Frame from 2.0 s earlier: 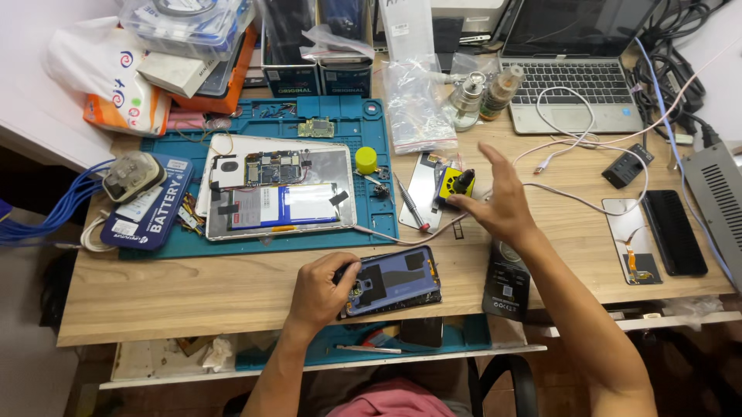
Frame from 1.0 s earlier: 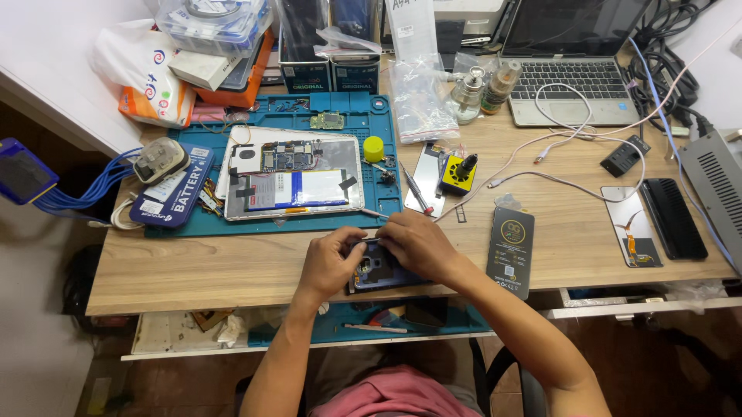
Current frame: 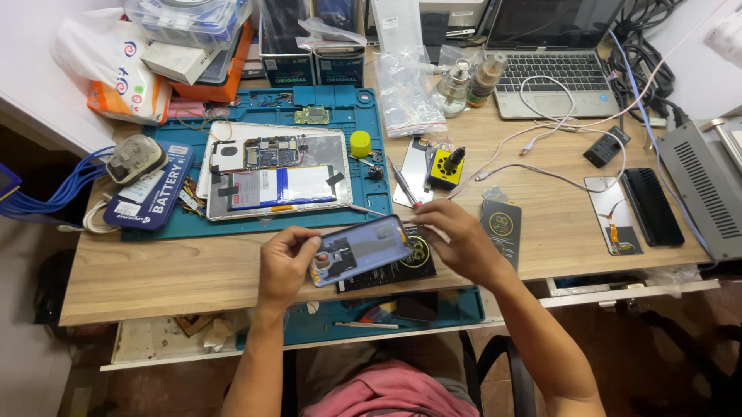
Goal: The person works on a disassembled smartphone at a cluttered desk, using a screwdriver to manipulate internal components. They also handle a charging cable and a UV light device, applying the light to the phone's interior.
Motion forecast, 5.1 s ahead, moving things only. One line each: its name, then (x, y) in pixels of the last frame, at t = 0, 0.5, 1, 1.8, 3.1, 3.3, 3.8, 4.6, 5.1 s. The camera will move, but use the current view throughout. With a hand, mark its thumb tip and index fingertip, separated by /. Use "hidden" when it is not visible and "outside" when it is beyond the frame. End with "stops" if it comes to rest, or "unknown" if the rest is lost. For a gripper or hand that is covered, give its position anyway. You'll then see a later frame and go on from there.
blue phone housing: (359, 250) (350, 249) (384, 273) (382, 280) (380, 252) stops
left hand: (318, 240)/(321, 235) (310, 239)/(312, 233) (349, 253)/(353, 247) (364, 247)/(369, 250) (357, 257)/(356, 247) (393, 305)/(398, 291) (406, 306)/(408, 297) (397, 303)/(404, 299) (398, 308)/(405, 305)
right hand: (418, 228)/(412, 224) (437, 250)/(443, 249) (413, 259)/(409, 246) (378, 253)/(374, 249) (415, 292)/(418, 288) (413, 305)/(419, 300) (420, 312)/(426, 305) (411, 311)/(419, 306) (408, 317)/(413, 313)

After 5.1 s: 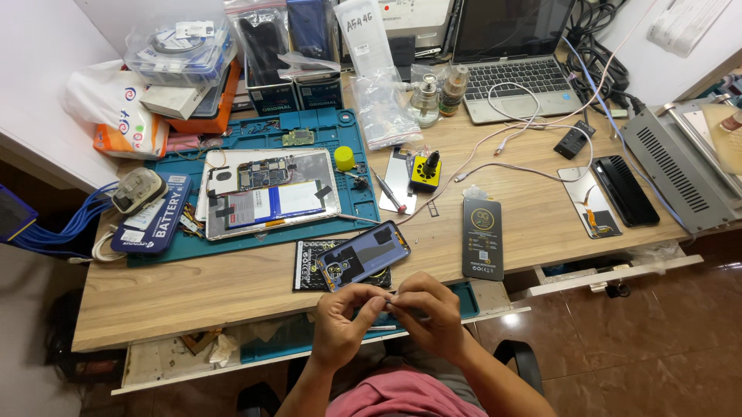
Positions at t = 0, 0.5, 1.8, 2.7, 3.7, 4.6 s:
yellow and blue cube holder: (425, 173) (425, 173) (425, 173) (450, 158) (474, 141) (473, 143)
small black bottle with nozzle: (431, 162) (431, 162) (431, 162) (461, 146) (481, 130) (479, 129)
left hand: (382, 300)/(389, 297) (365, 307)/(373, 306) (323, 281)/(324, 283) stops
right hand: (390, 306)/(394, 301) (382, 311)/(385, 303) (432, 189)/(417, 178) (436, 178)/(445, 174) (462, 149)/(508, 106) (415, 205)/(428, 155)

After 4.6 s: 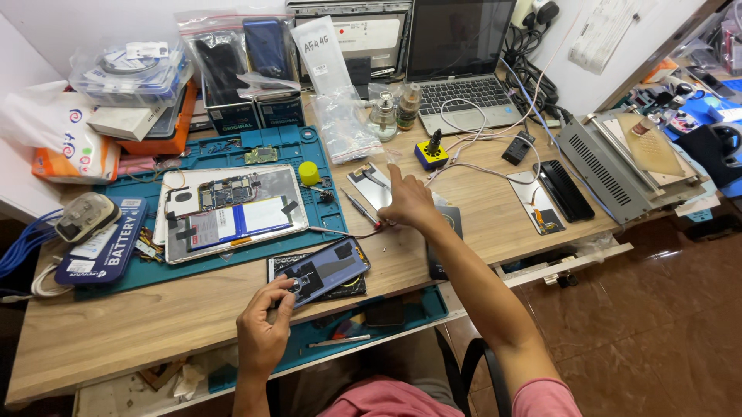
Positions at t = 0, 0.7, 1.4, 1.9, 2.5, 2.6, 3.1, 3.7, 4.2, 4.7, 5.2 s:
phone display panel with silver back: (373, 188) (373, 202) (363, 218) (379, 229) (378, 191) (377, 185) (376, 177) (385, 183) stops
black screen protector pack with gold logo: (443, 243) (443, 243) (443, 243) (443, 243) (443, 243) (443, 243) (443, 243) (443, 243) (443, 233) (446, 224) (452, 213)
left hand: (291, 297)/(295, 299) (288, 298)/(292, 294) (289, 299)/(293, 296) (290, 299)/(293, 298) (290, 299)/(294, 300) (288, 297)/(293, 296) (288, 282)/(292, 282) (307, 227)/(309, 228) (327, 205)/(328, 203) (324, 215)/(325, 212) (320, 208)/(321, 205)
right hand: (381, 215)/(390, 167) (384, 188)/(387, 184) (383, 207)/(379, 213) (403, 219)/(393, 229) (399, 184)/(396, 192) (399, 180)/(398, 190) (399, 183)/(397, 190) (413, 195)/(406, 189) (429, 258)/(455, 218) (436, 248)/(461, 210) (420, 210)/(411, 184)

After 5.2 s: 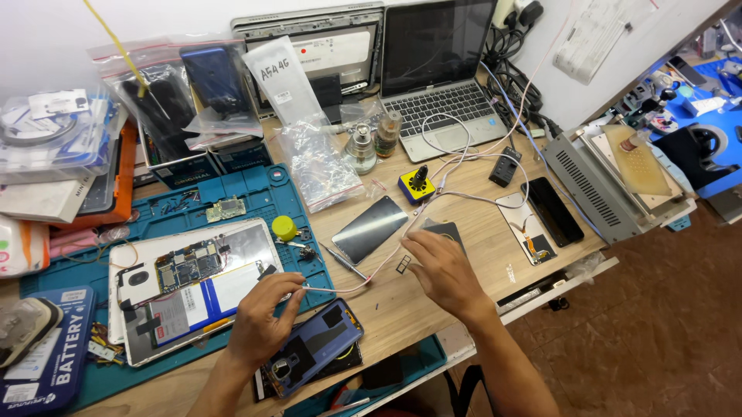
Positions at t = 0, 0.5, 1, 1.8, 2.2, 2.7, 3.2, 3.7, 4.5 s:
small black bottle with nozzle: (420, 176) (420, 176) (420, 176) (420, 176) (422, 175) (293, 300) (289, 307) stops
phone display panel with silver back: (370, 229) (357, 236) (355, 213) (358, 233) stops
left hand: (304, 294)/(305, 289) (307, 293)/(306, 290) (307, 293)/(306, 295) (309, 294)/(308, 296) (312, 295)/(311, 298) (270, 276)/(284, 281) (265, 280)/(277, 283) stops
right hand: (413, 266)/(402, 242) (380, 244)/(352, 213) (374, 214)/(364, 209) (377, 235)/(371, 227) (412, 186)/(424, 165) (289, 313)/(293, 295) (279, 309)/(292, 302) (278, 318)/(283, 298) (290, 306)/(279, 298)

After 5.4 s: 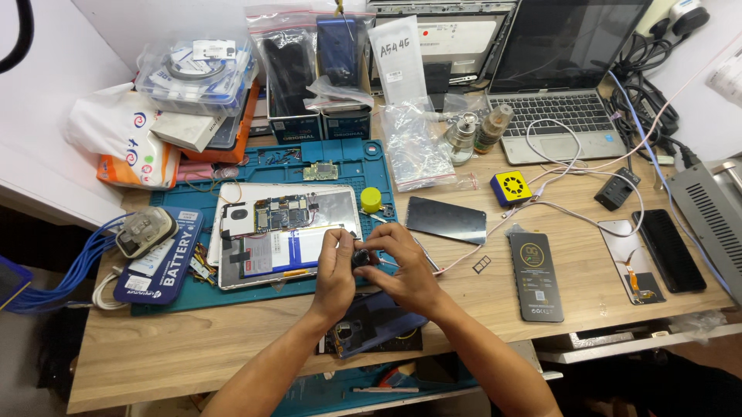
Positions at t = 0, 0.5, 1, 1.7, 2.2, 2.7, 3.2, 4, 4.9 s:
small black bottle with nozzle: (364, 258) (462, 212) (482, 219) (463, 213) stops
left hand: (346, 233)/(356, 241) (361, 240)/(363, 243) (367, 246)/(371, 246) (387, 265)/(391, 263) stops
right hand: (355, 270)/(359, 248) (458, 222)/(468, 204) (483, 220)/(484, 213) (462, 219)/(472, 202) stops

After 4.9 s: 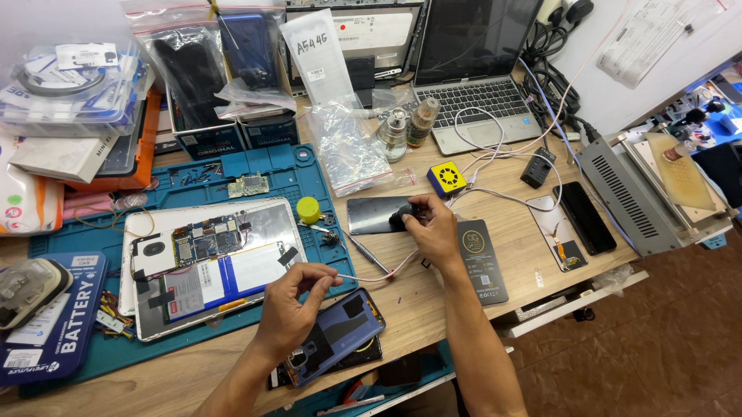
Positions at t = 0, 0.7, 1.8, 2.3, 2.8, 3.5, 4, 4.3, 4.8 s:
small black bottle with nozzle: (406, 212) (407, 212) (444, 195) (437, 204) stops
slim silver hand tool: (354, 403) (354, 403) (354, 403) (354, 403) (354, 403) (354, 403) (354, 403) (340, 409) (454, 368)
left hand: (331, 281)/(333, 276) (330, 281)/(333, 276) (334, 280)/(338, 278) (315, 269)/(321, 265) (322, 271)/(327, 271) (300, 398)/(304, 395) outside/(300, 414) (307, 379)/(307, 372) (341, 277)/(339, 274)
right hand: (405, 216)/(409, 202) (405, 215)/(409, 202) (438, 204)/(446, 188) (441, 203)/(451, 192) (325, 276)/(325, 274) outside outside (363, 404)/(361, 402) (429, 360)/(435, 364)

